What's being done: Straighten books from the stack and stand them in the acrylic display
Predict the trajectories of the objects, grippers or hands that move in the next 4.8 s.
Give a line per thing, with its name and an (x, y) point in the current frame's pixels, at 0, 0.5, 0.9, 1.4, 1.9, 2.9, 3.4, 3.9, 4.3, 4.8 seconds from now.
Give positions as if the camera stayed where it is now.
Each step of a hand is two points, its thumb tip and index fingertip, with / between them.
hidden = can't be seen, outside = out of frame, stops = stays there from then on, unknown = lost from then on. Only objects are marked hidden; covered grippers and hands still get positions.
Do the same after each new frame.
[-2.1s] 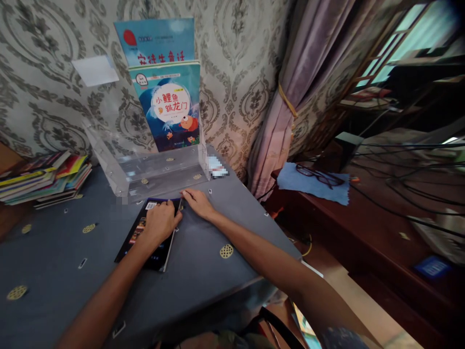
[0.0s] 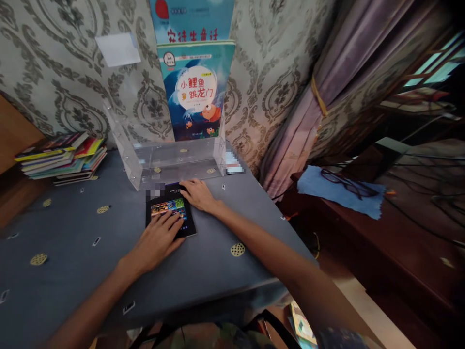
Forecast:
dark blue paperback book: (169, 210) (169, 212) (168, 212) (167, 212) (168, 213) (157, 226) (154, 225) (156, 228) stops
left hand: (183, 237)/(183, 221) (181, 236)/(183, 225) (180, 234)/(184, 226) (181, 236)/(184, 225) (149, 198)/(154, 194) (153, 198)/(161, 194) (152, 197)/(159, 188) (152, 198)/(154, 181) (156, 199)/(162, 195) (156, 199)/(163, 196)
right hand: (180, 191)/(179, 185) (182, 197)/(178, 192) (185, 213)/(180, 205) (186, 234)/(179, 207) (186, 234)/(180, 209) (173, 247)/(170, 230) (172, 214)/(164, 213) (166, 197)/(159, 197) (171, 197)/(164, 197) (187, 207)/(177, 208)

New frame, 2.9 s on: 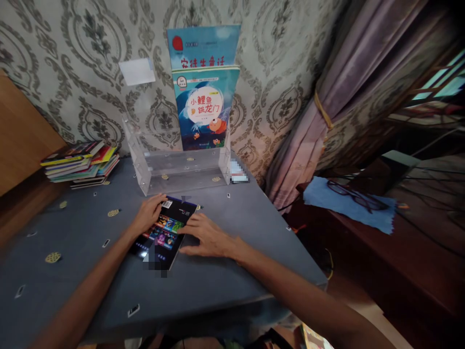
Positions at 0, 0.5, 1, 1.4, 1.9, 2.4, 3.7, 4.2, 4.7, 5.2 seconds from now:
dark blue paperback book: (163, 231) (161, 230) (162, 232) (163, 233) (164, 234) (164, 234) (165, 233) (173, 228) (181, 218) (182, 221)
left hand: (160, 203)/(168, 200) (159, 202)/(166, 194) (160, 203)/(162, 187) (163, 204)/(169, 201) (163, 204)/(170, 202) (159, 203)/(167, 202) (160, 204)/(169, 201) (161, 206)/(163, 206) stops
right hand: (178, 251)/(176, 235) (178, 219)/(171, 218) (173, 202)/(166, 202) (177, 203)/(170, 203) (193, 214)/(183, 214) (201, 223)/(193, 223) (190, 236)/(182, 234) (194, 217)/(186, 215) (192, 206)/(186, 199) (206, 224)/(195, 218)

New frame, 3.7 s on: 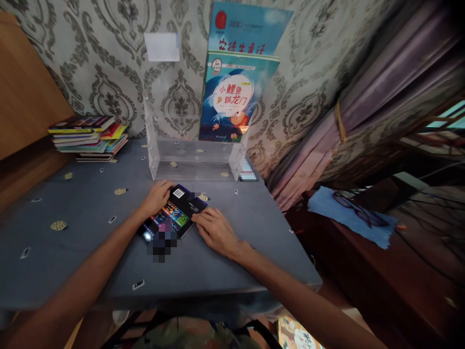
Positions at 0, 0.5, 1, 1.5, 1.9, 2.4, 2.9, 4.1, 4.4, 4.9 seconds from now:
dark blue paperback book: (171, 218) (179, 215) (188, 206) (189, 208) (188, 210) (184, 210) (181, 207) (177, 211) (178, 211) (173, 211)
left hand: (169, 190)/(177, 188) (170, 191)/(171, 192) (170, 190)/(170, 191) (170, 190)/(170, 191) (170, 190)/(170, 191) (168, 191)/(166, 192) (180, 197)/(183, 189) (176, 195)/(174, 194) stops
right hand: (197, 224)/(189, 221) (201, 207)/(194, 203) (200, 196)/(194, 188) (213, 215)/(203, 208) (214, 233)/(209, 225) (216, 206)/(207, 204) (211, 196)/(200, 193) (169, 253)/(165, 235) (195, 247)/(190, 230) (194, 214)/(191, 202)

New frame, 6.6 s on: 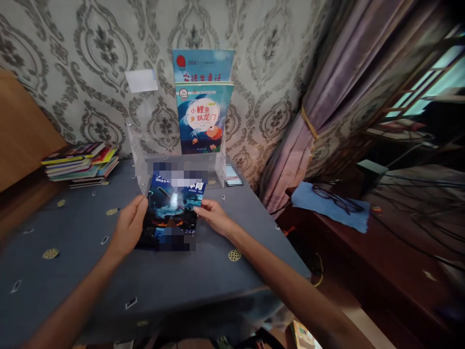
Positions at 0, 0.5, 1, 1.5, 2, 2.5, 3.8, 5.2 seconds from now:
dark blue paperback book: (171, 208) (181, 222) (181, 223) (180, 223) (166, 232) (159, 229) (162, 229) (173, 215)
left hand: (151, 199)/(145, 215) (158, 212)/(159, 216) (163, 207)/(168, 203) (163, 207)/(168, 202) (162, 205)/(168, 202) (189, 219)/(183, 216) (154, 223)/(163, 216) (181, 213)/(185, 208)
right hand: (193, 208)/(188, 206) (193, 213)/(198, 212) (188, 207)/(184, 202) (178, 206)/(168, 201) (197, 201)/(189, 197) (198, 204)/(190, 201) (191, 213)/(189, 217) (191, 204)/(186, 201)

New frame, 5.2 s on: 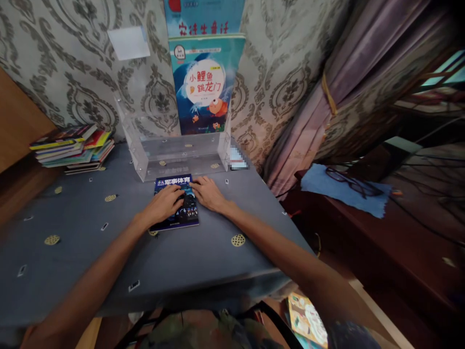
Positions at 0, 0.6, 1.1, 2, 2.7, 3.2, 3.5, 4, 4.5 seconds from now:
left hand: (182, 200)/(186, 194) (191, 223)/(191, 214) (190, 222)/(190, 218) (186, 217)/(189, 213) (172, 192)/(169, 183) (170, 192)/(168, 183) (169, 192)/(169, 185) (154, 184)/(153, 181) (153, 183)/(156, 182)
right hand: (192, 190)/(188, 186) (201, 213)/(189, 207) (202, 211)/(191, 203) (194, 223)/(190, 221) (183, 188)/(184, 179) (179, 210)/(183, 193) (178, 212)/(184, 194) (177, 214)/(184, 194) (181, 213)/(183, 187)

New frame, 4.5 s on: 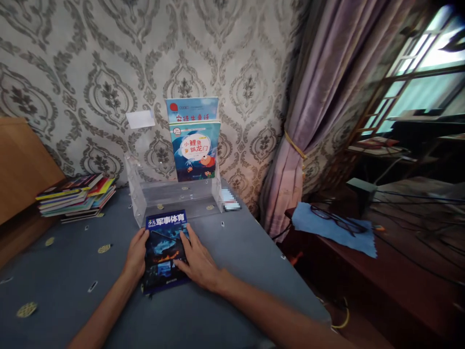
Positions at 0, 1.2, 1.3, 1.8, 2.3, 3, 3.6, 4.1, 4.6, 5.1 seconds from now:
dark blue paperback book: (166, 250) (174, 228) (173, 225) (188, 212) (190, 215) (189, 214) (191, 206) (196, 189) (199, 168) (199, 172)
left hand: (148, 229)/(151, 227) (170, 237)/(161, 220) (170, 233)/(160, 216) (182, 218)/(171, 202) (182, 224)/(174, 210) (183, 225)/(175, 210) (184, 215)/(177, 203) (186, 200)/(180, 189) (183, 181)/(179, 170) (183, 184)/(180, 174)
right hand: (176, 263)/(178, 232) (194, 227)/(188, 224) (196, 226)/(189, 222) (208, 217)/(204, 211) (209, 220)/(206, 211) (208, 219)/(205, 210) (208, 208)/(205, 202) (213, 191)/(210, 185) (214, 172)/(210, 169) (213, 176)/(209, 173)

